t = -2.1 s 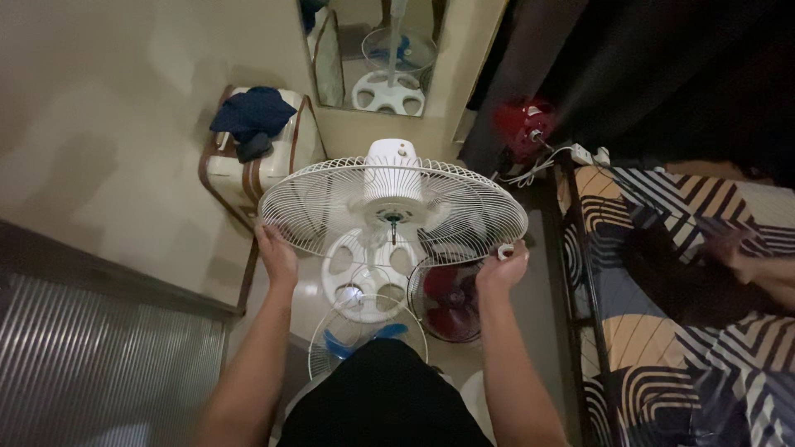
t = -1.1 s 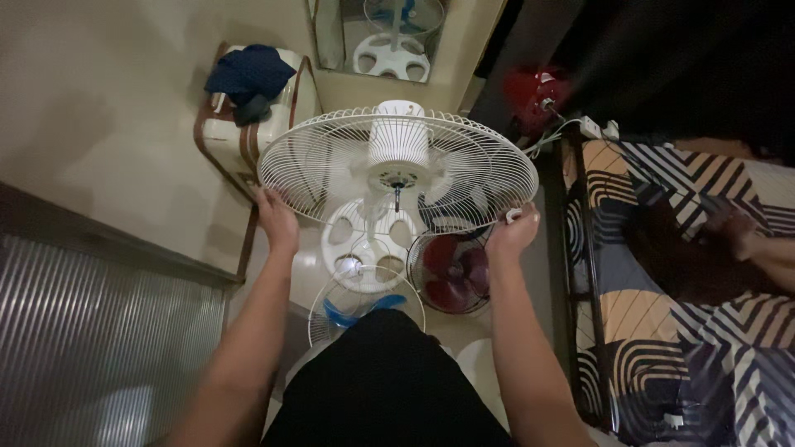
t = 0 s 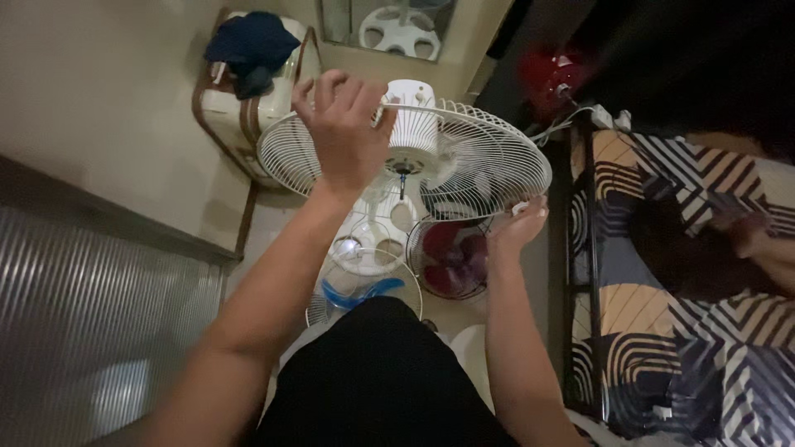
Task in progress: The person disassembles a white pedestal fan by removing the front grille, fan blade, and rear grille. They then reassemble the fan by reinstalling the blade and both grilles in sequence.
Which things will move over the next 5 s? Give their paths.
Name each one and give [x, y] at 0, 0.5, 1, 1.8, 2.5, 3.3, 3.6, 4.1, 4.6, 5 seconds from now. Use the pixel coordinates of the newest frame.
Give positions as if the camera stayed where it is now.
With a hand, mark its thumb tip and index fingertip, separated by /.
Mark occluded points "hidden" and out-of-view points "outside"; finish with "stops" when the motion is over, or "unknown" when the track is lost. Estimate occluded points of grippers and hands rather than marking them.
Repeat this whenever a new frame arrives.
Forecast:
white plastic grille lock nut: [519, 207] [452, 237] [419, 210] [409, 179] [411, 165] stops
left hand: [396, 102]/[385, 90] [397, 84]/[394, 85] [397, 82]/[396, 81] [399, 83]/[395, 81] stops
right hand: [543, 195]/[531, 198] [461, 229]/[461, 224] [422, 206]/[428, 199] [393, 180]/[419, 178] [403, 161]/[419, 164] [418, 164]/[415, 170] [413, 163]/[416, 170] [401, 162]/[420, 166] [419, 161]/[405, 164] [399, 165]/[422, 166]

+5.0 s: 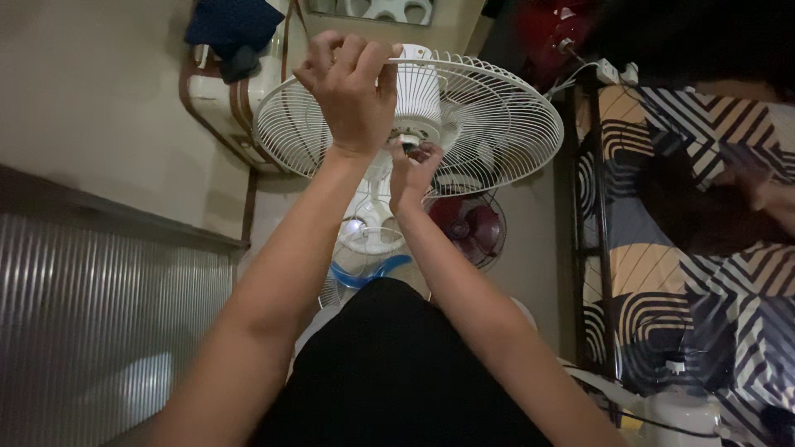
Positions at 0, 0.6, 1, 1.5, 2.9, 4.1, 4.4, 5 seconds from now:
left hand: [402, 49]/[387, 60] [400, 56]/[390, 56] [402, 54]/[391, 58] [400, 54]/[393, 56] [404, 48]/[397, 46] [404, 52]/[398, 53] stops
right hand: [398, 141]/[422, 140] [413, 139]/[416, 148] [426, 153]/[408, 158] [425, 180]/[429, 159] [428, 175]/[434, 142] [420, 184]/[412, 168] [422, 154]/[429, 153] [421, 146]/[405, 151]

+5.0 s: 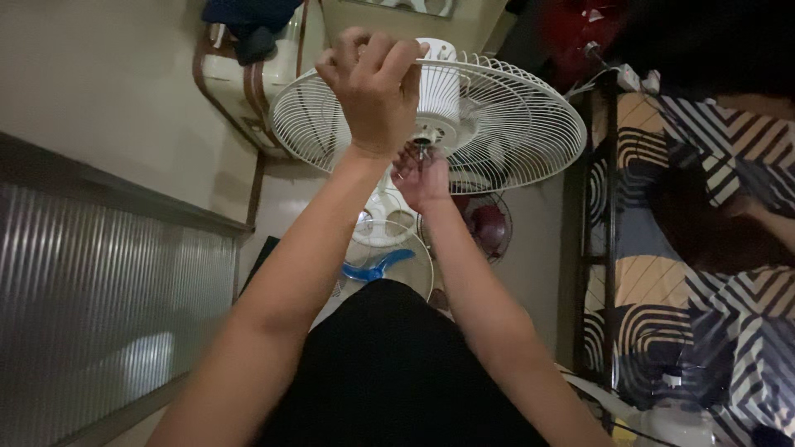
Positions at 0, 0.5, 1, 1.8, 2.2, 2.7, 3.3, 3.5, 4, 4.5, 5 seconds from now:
white wire rear fan grille: [429, 125] [427, 126] [424, 127] [436, 129] [439, 127] [439, 130] [436, 132] [434, 131] [435, 137] stops
white plastic grille lock nut: [422, 137] [419, 137] [420, 137] [435, 136] [439, 137] [438, 137] [431, 139] [428, 140] [428, 144] [426, 156] [426, 156]
left hand: [423, 53]/[415, 53] [419, 55]/[413, 55] [426, 55]/[418, 58] [413, 61]/[414, 55] [421, 62]/[420, 58] [417, 68]/[416, 62] [415, 68]/[416, 62] [418, 65]/[419, 61] [421, 71]/[420, 64] [353, 134]/[340, 120] [346, 226]/[368, 221]
right hand: [428, 143]/[412, 147] [432, 136]/[426, 152] [433, 142]/[408, 145] [416, 137]/[439, 142] [426, 143]/[436, 151] [424, 132]/[436, 150] [431, 134]/[426, 142] [432, 133]/[425, 137] [438, 139]/[432, 154] [455, 159]/[430, 170] [464, 248]/[419, 232]

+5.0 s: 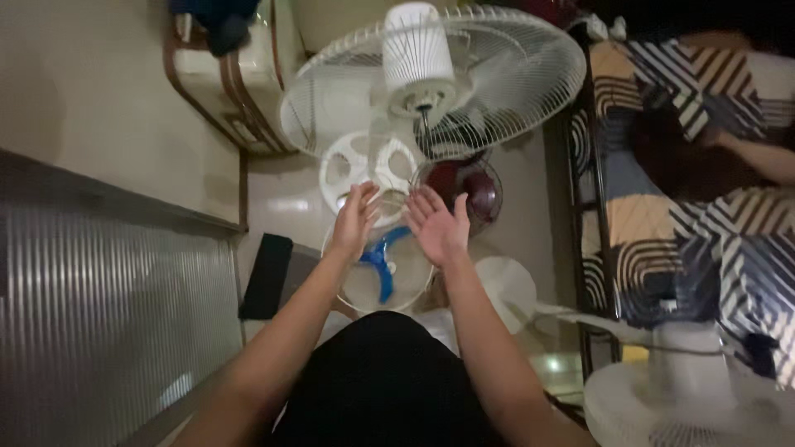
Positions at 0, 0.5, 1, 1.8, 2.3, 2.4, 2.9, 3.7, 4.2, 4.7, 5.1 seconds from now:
blue three-bladed fan propeller: [376, 255] [376, 255] [376, 255] [400, 282] [403, 277] [404, 278] [412, 272] [475, 230] [468, 200] [445, 182] [448, 169]
white plastic blade cap: [390, 267] [390, 267] [390, 267] [409, 290] [419, 284] [427, 285] [467, 298] [487, 245] [482, 219] [462, 201] [463, 190]
left hand: [352, 190]/[370, 186] [370, 259]/[384, 254] [372, 285]/[379, 286] [377, 276]/[379, 278] [377, 274]/[385, 273] [379, 275]/[389, 273] [383, 277]/[394, 274] [396, 211]/[408, 194] [393, 203]/[402, 188] [394, 199]/[406, 184] [396, 194]/[407, 180]
right hand: [465, 194]/[420, 187] [457, 246]/[425, 250] [423, 287]/[418, 291] [401, 286]/[403, 282] [418, 274]/[419, 277] [427, 275]/[424, 278] [466, 291]/[465, 282] [442, 238]/[444, 207] [435, 226]/[440, 200] [427, 213]/[435, 191] [426, 208]/[434, 187]

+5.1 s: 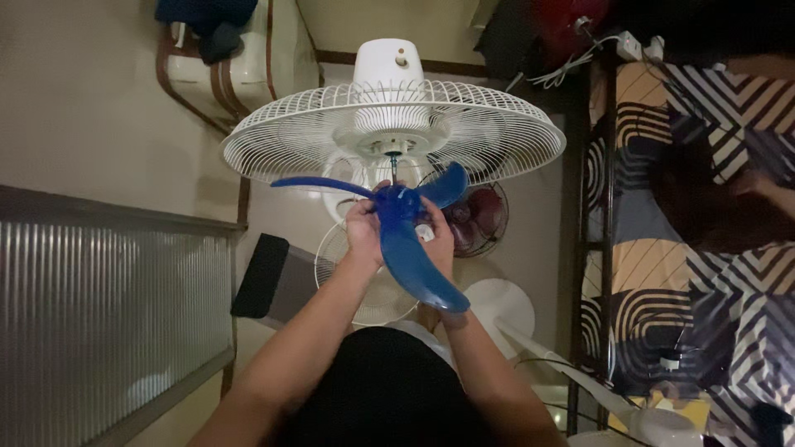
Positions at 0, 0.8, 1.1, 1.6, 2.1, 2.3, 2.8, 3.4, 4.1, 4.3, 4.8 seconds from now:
blue three-bladed fan propeller: [397, 204] [395, 198] [395, 199] [394, 195] [392, 193] [393, 188] [394, 174] [399, 153] [402, 150] [402, 152] [400, 160]
white plastic blade cap: [424, 232] [425, 226] [427, 224] [427, 219] [426, 219] [430, 210] [428, 198] [421, 203] [470, 182] [464, 102] hidden
left hand: [372, 199]/[387, 183] [370, 195]/[387, 180] [371, 194]/[399, 181] [370, 193]/[394, 181] [369, 191]/[387, 183] [371, 184]/[385, 184] [372, 169]/[392, 170] [380, 142]/[396, 149] [380, 137]/[400, 148] [387, 151]/[395, 151] [392, 159]/[392, 155]
right hand: [402, 225]/[416, 198] [406, 220]/[417, 193] [408, 221]/[419, 194] [412, 214]/[420, 190] [406, 209]/[413, 193] [409, 199]/[417, 183] [410, 186]/[418, 172] [427, 180]/[423, 171] [458, 193]/[463, 168] [434, 98]/[452, 71] [369, 120]/[387, 86]

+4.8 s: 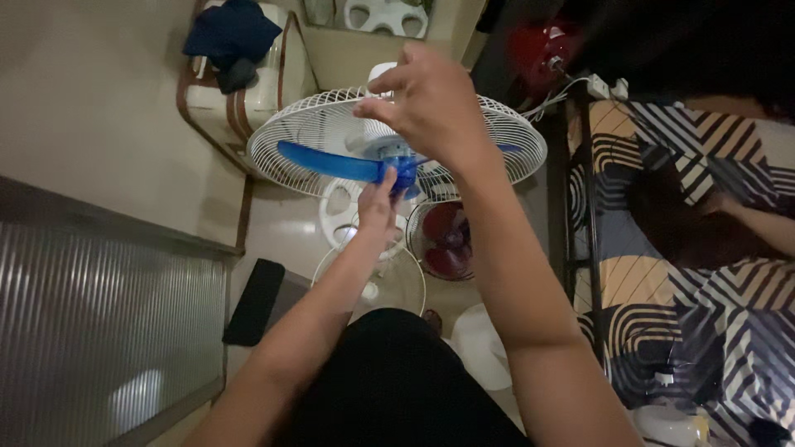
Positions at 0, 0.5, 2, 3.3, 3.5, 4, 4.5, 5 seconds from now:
blue three-bladed fan propeller: [397, 173] [400, 164] [408, 167] [409, 167] [408, 166] [410, 165] [410, 160] [411, 158]
left hand: [389, 171]/[391, 169] [380, 161]/[397, 168] [395, 157]/[403, 174] [395, 162]/[401, 173] [394, 159]/[401, 172] [395, 160]/[401, 170] [395, 154]/[404, 167] [395, 152]/[402, 165]
right hand: [359, 116]/[375, 90] [359, 108]/[376, 84] [415, 200]/[412, 195] [408, 191]/[416, 189] [412, 190]/[416, 189] [417, 189]/[424, 186] [414, 187]/[416, 188] [415, 185]/[411, 187]

